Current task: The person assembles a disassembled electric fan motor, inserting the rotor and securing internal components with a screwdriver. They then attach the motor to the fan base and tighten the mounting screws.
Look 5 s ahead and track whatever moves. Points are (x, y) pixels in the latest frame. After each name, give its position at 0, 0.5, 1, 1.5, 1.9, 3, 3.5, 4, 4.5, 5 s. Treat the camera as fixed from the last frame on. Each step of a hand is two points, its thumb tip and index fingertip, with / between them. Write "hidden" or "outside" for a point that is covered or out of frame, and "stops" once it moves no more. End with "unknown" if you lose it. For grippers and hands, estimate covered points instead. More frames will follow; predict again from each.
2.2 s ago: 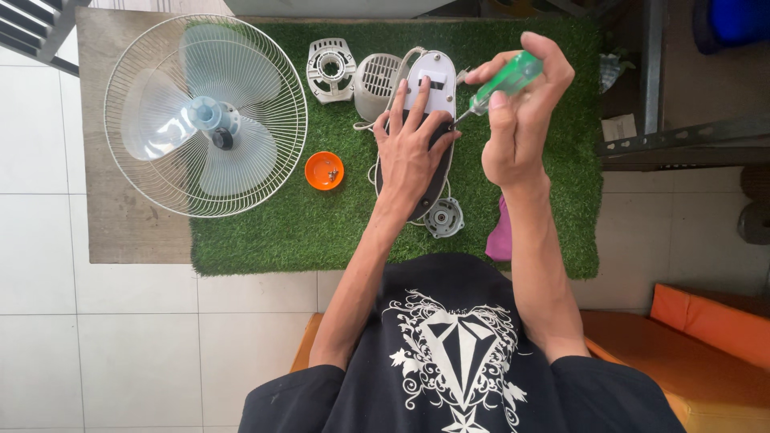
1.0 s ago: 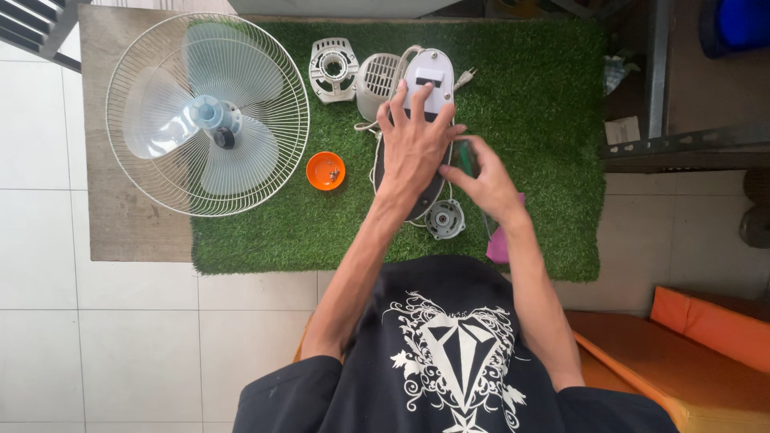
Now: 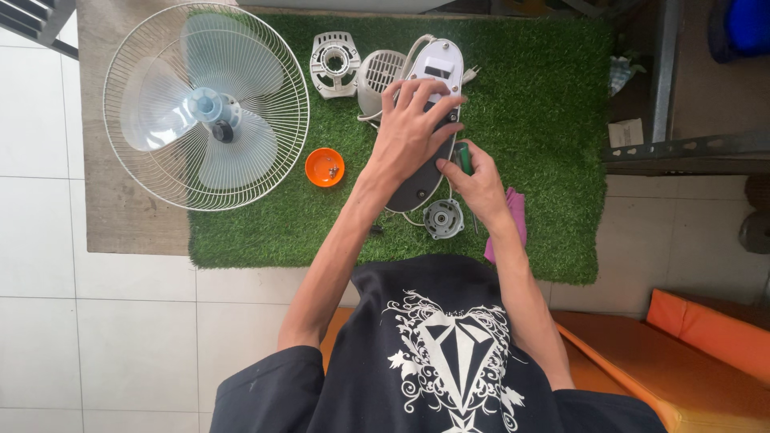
green-handled screwdriver: (467, 174) (465, 174) (466, 174) (464, 174) (466, 175) (461, 177) (510, 173) (467, 159) (472, 158) (438, 158)
left hand: (459, 127)/(455, 102) (477, 125)/(445, 103) (462, 123)/(444, 109) (460, 121)/(447, 109) (463, 109)/(446, 110) (335, 162)/(323, 155) (400, 173)/(370, 134) (401, 173)/(371, 134) (400, 171)/(371, 133) (408, 173)/(380, 134)
right hand: (438, 163)/(443, 157) (438, 164)/(440, 155) (439, 162)/(444, 161) (437, 163)/(442, 160) (439, 163)/(443, 162) (440, 161)/(447, 160) (538, 136)/(536, 169) (495, 125)/(498, 158) (505, 121)/(501, 158) (432, 147)/(455, 139)

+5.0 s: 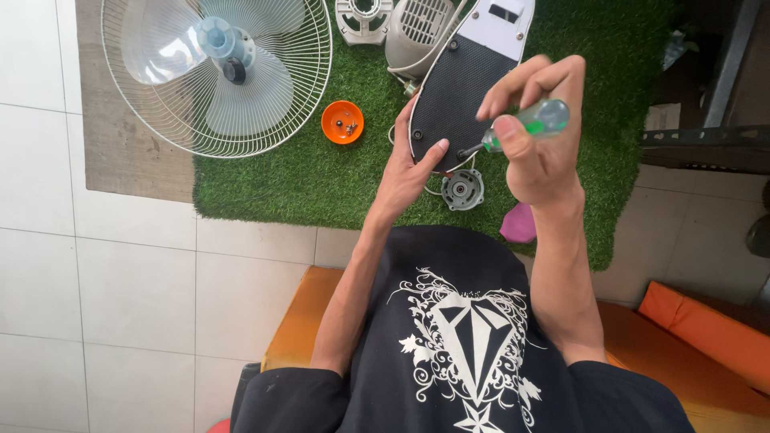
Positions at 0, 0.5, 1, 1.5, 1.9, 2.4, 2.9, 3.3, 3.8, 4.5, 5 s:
green-handled screwdriver: (511, 132) (514, 137) (514, 121) (507, 123) (517, 127) (522, 124) (520, 119) (523, 123) (551, 134) (541, 133) (560, 126)
oval white fan base with black plate: (470, 75) (467, 72) (466, 71) (477, 78) (480, 78) (480, 77) (479, 75) (484, 74) (490, 73) (488, 77) (494, 75)
screw with black rubber foot: (461, 153) (457, 150) (457, 149) (467, 154) (471, 154) (473, 155) (471, 152) (468, 145) stops
left hand: (447, 140)/(419, 91) (437, 135)/(413, 95) (438, 132)/(412, 94) (449, 138)/(425, 97) (451, 137)/(429, 101) (451, 136)/(420, 92) (455, 140)/(476, 121) (465, 153)/(467, 136) (468, 152)/(472, 133) (468, 156)/(471, 138) (465, 156)/(472, 139)
right hand: (510, 120)/(532, 110) (503, 146)/(518, 94) (540, 125)/(562, 69) (487, 132)/(511, 101) (509, 133)/(533, 90) (515, 119)/(545, 89) (519, 123)/(544, 90) (530, 127)/(553, 96) (524, 145)/(579, 107) (531, 123)/(558, 92) (567, 134)/(621, 80)

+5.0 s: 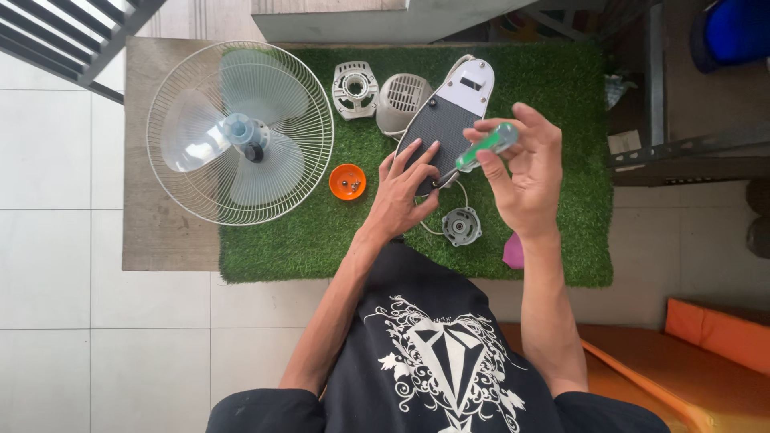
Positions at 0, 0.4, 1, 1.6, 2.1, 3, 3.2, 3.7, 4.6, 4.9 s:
left hand: (434, 194)/(435, 179) (437, 193)/(436, 178) (440, 195)/(438, 179) (437, 193)/(439, 177) (445, 191)/(441, 174) (450, 188)/(431, 181) (454, 195)/(439, 172) (450, 188)/(438, 176) (449, 187)/(437, 173) (440, 186)/(443, 173)
right hand: (484, 158)/(513, 112) (462, 146)/(477, 116) (449, 166)/(472, 131) (464, 160)/(477, 122) (473, 159)/(477, 131) (467, 159)/(473, 126) (448, 153)/(472, 121) (457, 146)/(473, 113) (466, 143)/(479, 109) (490, 139)/(497, 103)

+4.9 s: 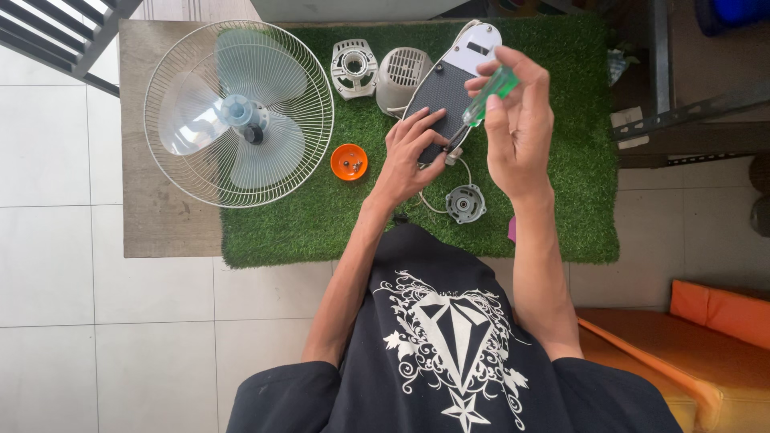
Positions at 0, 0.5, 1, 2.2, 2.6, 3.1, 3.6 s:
green-handled screwdriver: (482, 103) (503, 134) (480, 167) (532, 153) (461, 117) (456, 114) (428, 105)
screw with black rubber foot: (446, 149) (444, 144) (373, 143) hidden hidden hidden hidden
left hand: (442, 158)/(445, 144) (450, 157)/(439, 141) (377, 151)/(367, 143) (422, 155)/(406, 131) (424, 156)/(411, 133) (424, 157)/(413, 135) (425, 157)/(415, 137)
right hand: (493, 98)/(499, 58) (475, 117)/(495, 107) (455, 132)/(467, 126) (560, 113)/(564, 131) (481, 81)/(489, 99) (467, 75)/(474, 95) (409, 108)/(441, 88)

